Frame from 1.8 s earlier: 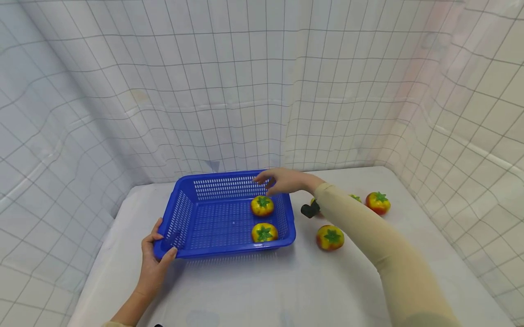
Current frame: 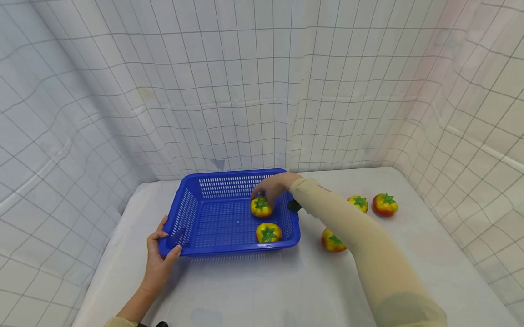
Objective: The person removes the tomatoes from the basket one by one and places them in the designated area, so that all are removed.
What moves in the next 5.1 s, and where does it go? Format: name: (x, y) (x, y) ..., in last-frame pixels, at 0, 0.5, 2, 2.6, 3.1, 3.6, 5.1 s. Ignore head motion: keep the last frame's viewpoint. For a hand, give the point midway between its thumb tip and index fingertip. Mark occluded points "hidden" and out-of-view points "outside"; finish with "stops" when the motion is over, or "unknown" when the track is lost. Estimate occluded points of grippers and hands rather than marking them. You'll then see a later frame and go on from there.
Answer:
yellow-red tomato with green top: (262, 207) (259, 208) (247, 209) (246, 203) (250, 195) (258, 189) (310, 192)
right hand: (252, 204) (249, 206) (237, 209) (236, 204) (240, 195) (248, 188) (301, 192)

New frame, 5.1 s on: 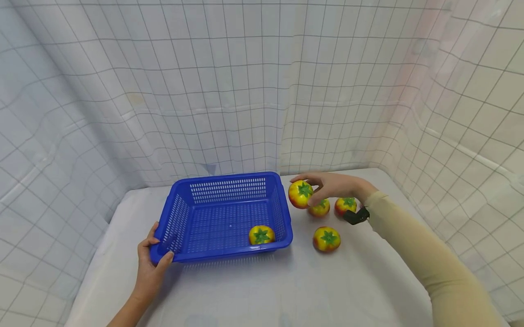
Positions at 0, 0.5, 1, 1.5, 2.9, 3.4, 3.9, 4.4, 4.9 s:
yellow-red tomato with green top: (300, 193) (321, 201) (342, 210) (355, 223) (360, 235) stops
right hand: (292, 194) (312, 200) (333, 209) (346, 221) (350, 232) stops

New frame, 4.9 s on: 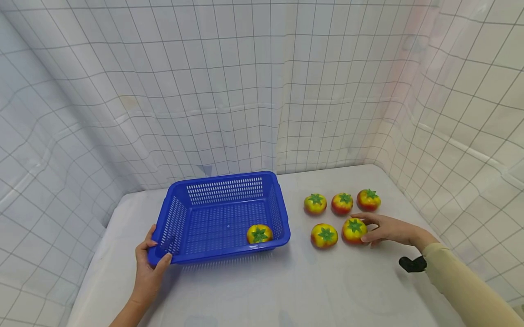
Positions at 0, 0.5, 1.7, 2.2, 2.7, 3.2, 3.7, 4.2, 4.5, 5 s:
right hand: (349, 227) (353, 225) (337, 206) (308, 198) (278, 195) (256, 197) (244, 203) (241, 214) (243, 220) (247, 227)

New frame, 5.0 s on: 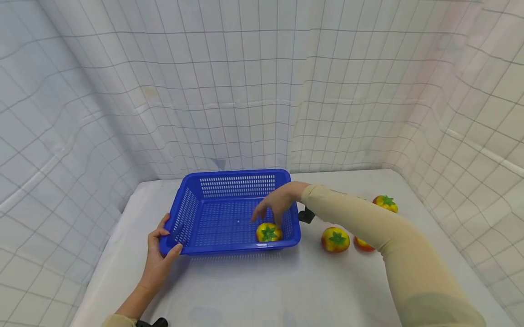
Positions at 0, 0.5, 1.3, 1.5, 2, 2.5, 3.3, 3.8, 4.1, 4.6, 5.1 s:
yellow-red tomato with green top: (269, 233) (269, 233) (268, 234) (268, 234) (267, 234) (262, 226) (268, 211) (280, 202) (289, 197) (307, 195) (330, 196)
right hand: (257, 225) (259, 231) (259, 234) (259, 235) (258, 236) (254, 226) (258, 211) (269, 201) (278, 197) (297, 193) (321, 194)

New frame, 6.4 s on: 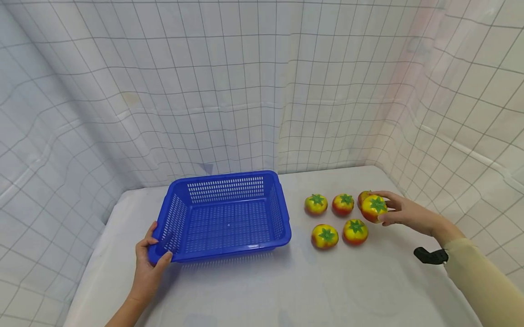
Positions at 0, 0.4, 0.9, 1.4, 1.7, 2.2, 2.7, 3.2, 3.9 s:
yellow-red tomato with green top: (374, 208) (381, 213) (384, 223) (383, 226) (383, 226) (382, 227) (382, 227) (383, 227) (386, 229)
right hand: (365, 206) (372, 210) (375, 220) (374, 223) (374, 224) (373, 224) (374, 224) (376, 225) (381, 226)

